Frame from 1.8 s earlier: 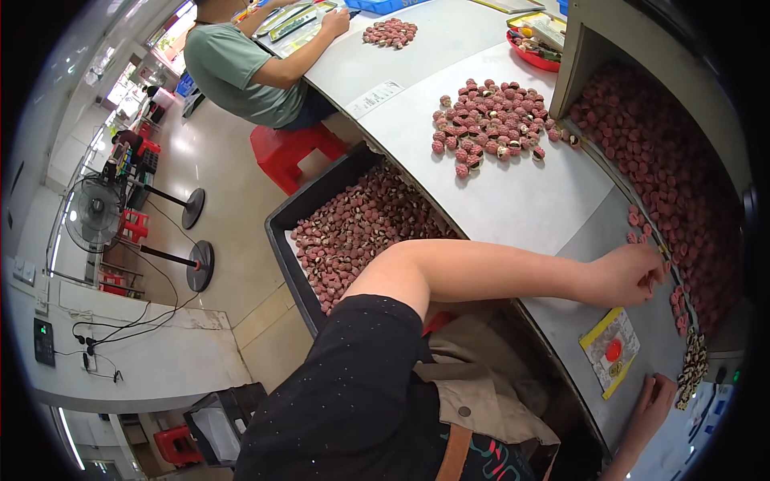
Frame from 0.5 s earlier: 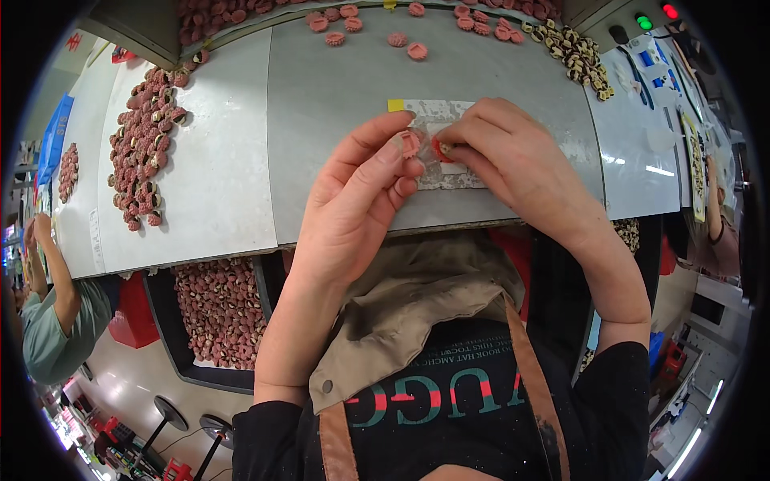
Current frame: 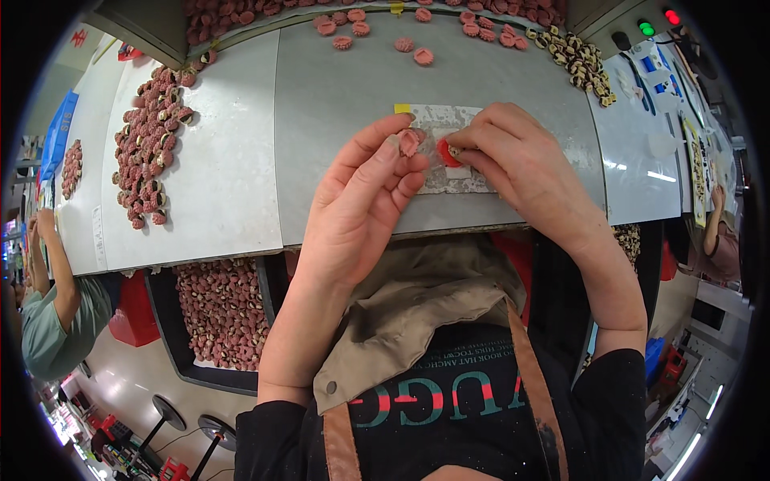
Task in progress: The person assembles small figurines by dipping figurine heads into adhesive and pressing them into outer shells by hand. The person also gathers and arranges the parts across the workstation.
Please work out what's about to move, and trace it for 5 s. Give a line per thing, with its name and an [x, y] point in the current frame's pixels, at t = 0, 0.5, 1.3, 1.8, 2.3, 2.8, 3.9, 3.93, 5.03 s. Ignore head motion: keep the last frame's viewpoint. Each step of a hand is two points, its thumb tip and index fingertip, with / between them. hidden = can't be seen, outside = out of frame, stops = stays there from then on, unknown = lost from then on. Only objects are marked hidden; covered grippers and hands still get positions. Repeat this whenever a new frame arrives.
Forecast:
pink textured shell: [410, 142] [412, 141] [415, 138] [424, 144] [444, 162] [451, 133] hidden hidden hidden
cream and black figurine head: [454, 150] [460, 146] [427, 144] [433, 151] [454, 163] [456, 135] hidden hidden hidden
pink textured shell: [423, 55] [423, 55] [423, 55] [423, 55] [423, 55] [423, 55] hidden hidden [403, 143]
left hand: [383, 147]/[402, 118] [383, 143]/[406, 118] [399, 145]/[416, 118] [407, 152]/[414, 119] [452, 173]/[409, 108] [447, 147]/[451, 109] [456, 42]/[465, 30] [456, 41]/[466, 29] [400, 139]/[416, 106]
right hand: [469, 155]/[462, 140] [478, 154]/[466, 140] [448, 151]/[436, 128] [442, 167]/[441, 135] [436, 173]/[451, 147] [518, 154]/[528, 125] [594, 66]/[597, 57] [596, 66]/[599, 57] [548, 141]/[549, 120]

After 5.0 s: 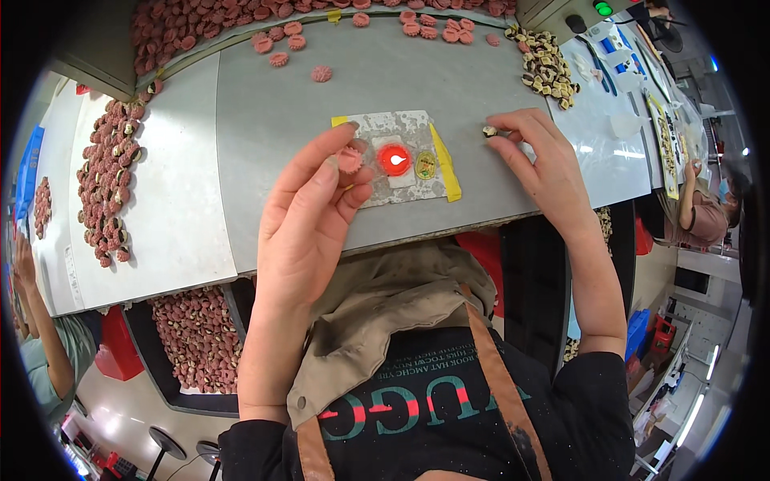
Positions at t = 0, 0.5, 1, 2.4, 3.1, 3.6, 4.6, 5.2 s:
pink textured shell: [349, 159] [358, 159] [358, 156] [366, 166] [392, 176] [387, 171] hidden hidden
cream and black figurine head: [490, 131] [472, 146] [368, 175] [342, 182] [388, 184] [392, 184] hidden hidden
pink textured shell: [321, 73] [321, 73] [321, 73] [321, 73] [321, 73] [321, 73] hidden [289, 149]
left hand: [321, 169]/[342, 128] [288, 179]/[314, 143] [301, 184]/[317, 142] [318, 185]/[330, 152] [391, 199]/[354, 139] [394, 196]/[370, 138] [388, 68]/[383, 45] [313, 122]/[327, 107]
right hand: [500, 145]/[500, 122] [484, 153]/[477, 137] [390, 179]/[371, 163] [362, 186]/[341, 166] [382, 190]/[378, 165] [414, 204]/[412, 159] [560, 113]/[555, 108] [546, 124]/[538, 110]

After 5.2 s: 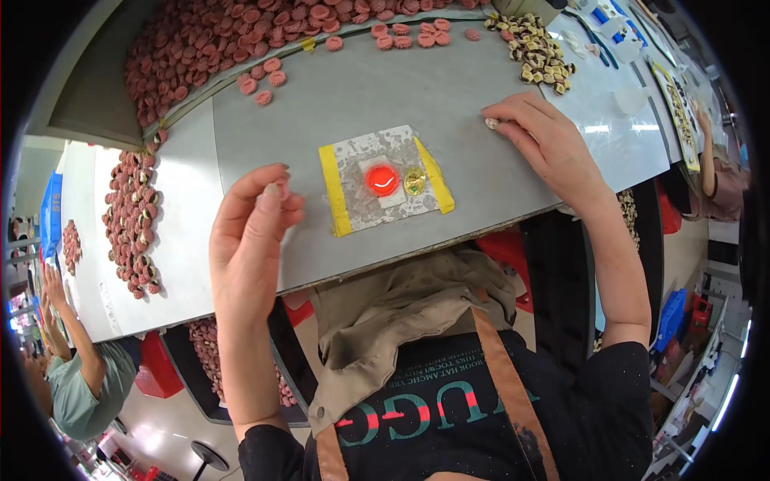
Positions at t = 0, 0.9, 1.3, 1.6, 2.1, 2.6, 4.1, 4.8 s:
pink textured shell: [278, 191] [343, 197] [336, 196] [339, 197] [346, 195] [364, 209] hidden hidden
cream and black figurine head: [491, 123] [346, 202] [349, 207] [351, 211] [308, 235] [329, 240] hidden hidden
pink textured shell: [385, 42] [385, 42] [385, 42] [385, 42] [385, 42] [385, 42] hidden [306, 176]
left hand: [267, 189]/[282, 168] [269, 232]/[290, 195] [266, 242]/[285, 200] [275, 240]/[295, 204] [287, 239]/[302, 210] [310, 243]/[291, 196] [412, 50]/[409, 28] [284, 175]/[303, 149]
right hand: [509, 126]/[498, 112] [367, 207]/[347, 196] [368, 211]/[350, 201] [368, 214]/[353, 201] [325, 236]/[304, 223] [330, 250]/[304, 227] [549, 91]/[549, 78] [485, 142]/[480, 118]

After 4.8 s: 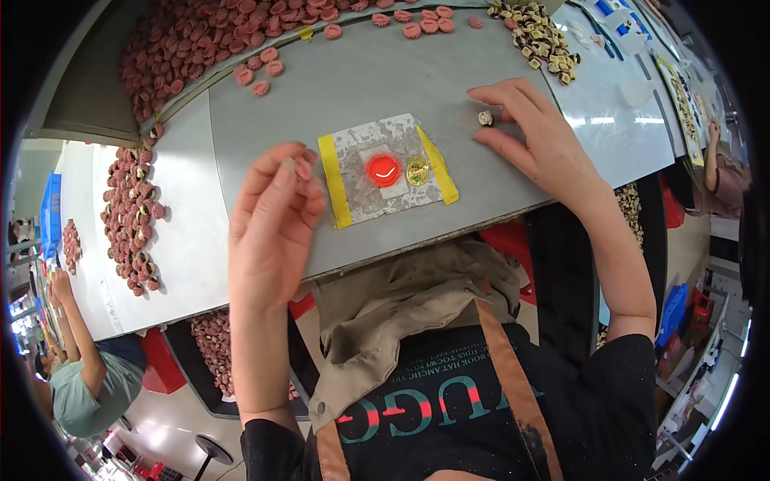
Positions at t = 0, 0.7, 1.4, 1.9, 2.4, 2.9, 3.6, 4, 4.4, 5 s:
pink textured shell: [303, 170] [285, 218] [293, 212] [299, 206] [283, 227] [287, 223] [279, 227] [293, 222] [313, 243] hidden
cream and black figurine head: [485, 118] [362, 190] [339, 198] [346, 201] [339, 205] [286, 229] [287, 225] [298, 226] [318, 246] [331, 230]
left hand: [274, 171]/[295, 142] [258, 227]/[281, 190] [263, 222]/[285, 184] [273, 223]/[288, 181] [269, 248]/[269, 208] [255, 234]/[283, 199] [266, 248]/[263, 216] [278, 240]/[278, 213] [298, 250]/[282, 189] [320, 239]/[308, 188]
right hand: [487, 132]/[482, 107] [382, 186]/[366, 173] [358, 203]/[341, 194] [364, 205]/[349, 194] [355, 211]/[340, 197] [310, 231]/[286, 214] [304, 230]/[287, 210] [315, 233]/[293, 214] [317, 263]/[285, 230] [335, 248]/[317, 222]

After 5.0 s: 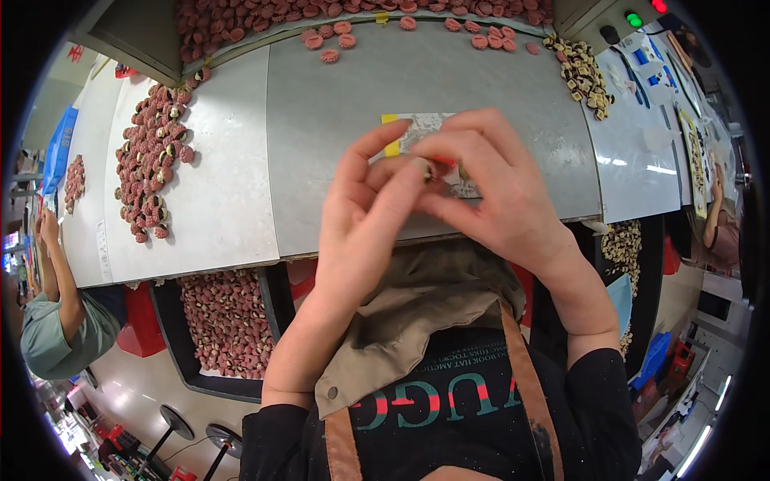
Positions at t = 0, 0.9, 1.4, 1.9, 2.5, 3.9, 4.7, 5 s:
pink textured shell: [330, 57] [330, 57] [330, 57] hidden hidden [407, 142] [410, 145] [412, 147]
cream and black figurine head: hidden hidden hidden hidden [571, 106] [489, 123] [428, 152] [402, 146]
left hand: [423, 175]/[410, 131] [114, 171]/[118, 173] [156, 169]/[145, 147] [417, 49]/[411, 36] [398, 110]/[398, 97] [361, 149]/[382, 120] [362, 148]/[383, 128] [372, 148]/[395, 130]
right hand: [427, 190]/[432, 154] [512, 222]/[498, 194] [570, 193]/[563, 184] [654, 150]/[650, 138] [572, 109]/[577, 99] [505, 129]/[498, 113] [445, 158]/[431, 144] [425, 150]/[410, 130]

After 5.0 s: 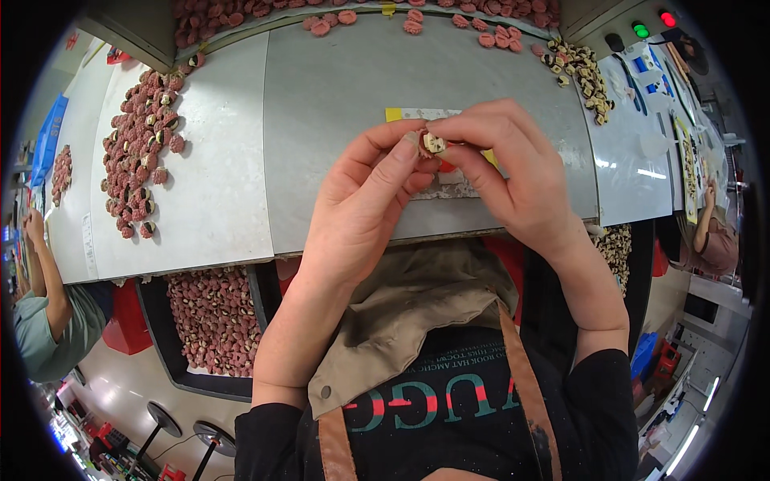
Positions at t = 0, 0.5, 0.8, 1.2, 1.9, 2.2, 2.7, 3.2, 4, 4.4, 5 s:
pink textured shell: [423, 143] [451, 162] [457, 167] [446, 170] hidden hidden hidden hidden hidden hidden hidden
cream and black figurine head: [434, 143] [465, 164] [478, 167] [467, 171] hidden hidden hidden hidden hidden hidden hidden
pink textured shell: hidden hidden hidden hidden hidden [463, 46] [446, 109] [452, 136] [439, 136] [434, 133] [453, 140]
cream and black figurine head: hidden hidden hidden hidden hidden hidden [576, 119] [532, 120] [465, 152] [463, 156] [468, 140]
left hand: [403, 142]/[424, 125] [447, 161]/[435, 120] [479, 184]/[444, 117] [472, 186]/[454, 136] [373, 14]/outside [467, 57]/[473, 42] [453, 113]/[453, 87] [435, 136]/[449, 113] [410, 138]/[429, 109] [420, 140]/[432, 114] [434, 138]/[453, 119]
right hand: [459, 150]/[445, 127] [468, 171]/[469, 127] [462, 177]/[468, 144] [468, 188]/[474, 155] [643, 163]/[641, 146] [621, 103]/[622, 90] [582, 124]/[579, 109] [541, 129]/[536, 115] [480, 161]/[475, 146] [479, 162]/[472, 147] [488, 147]/[476, 125]

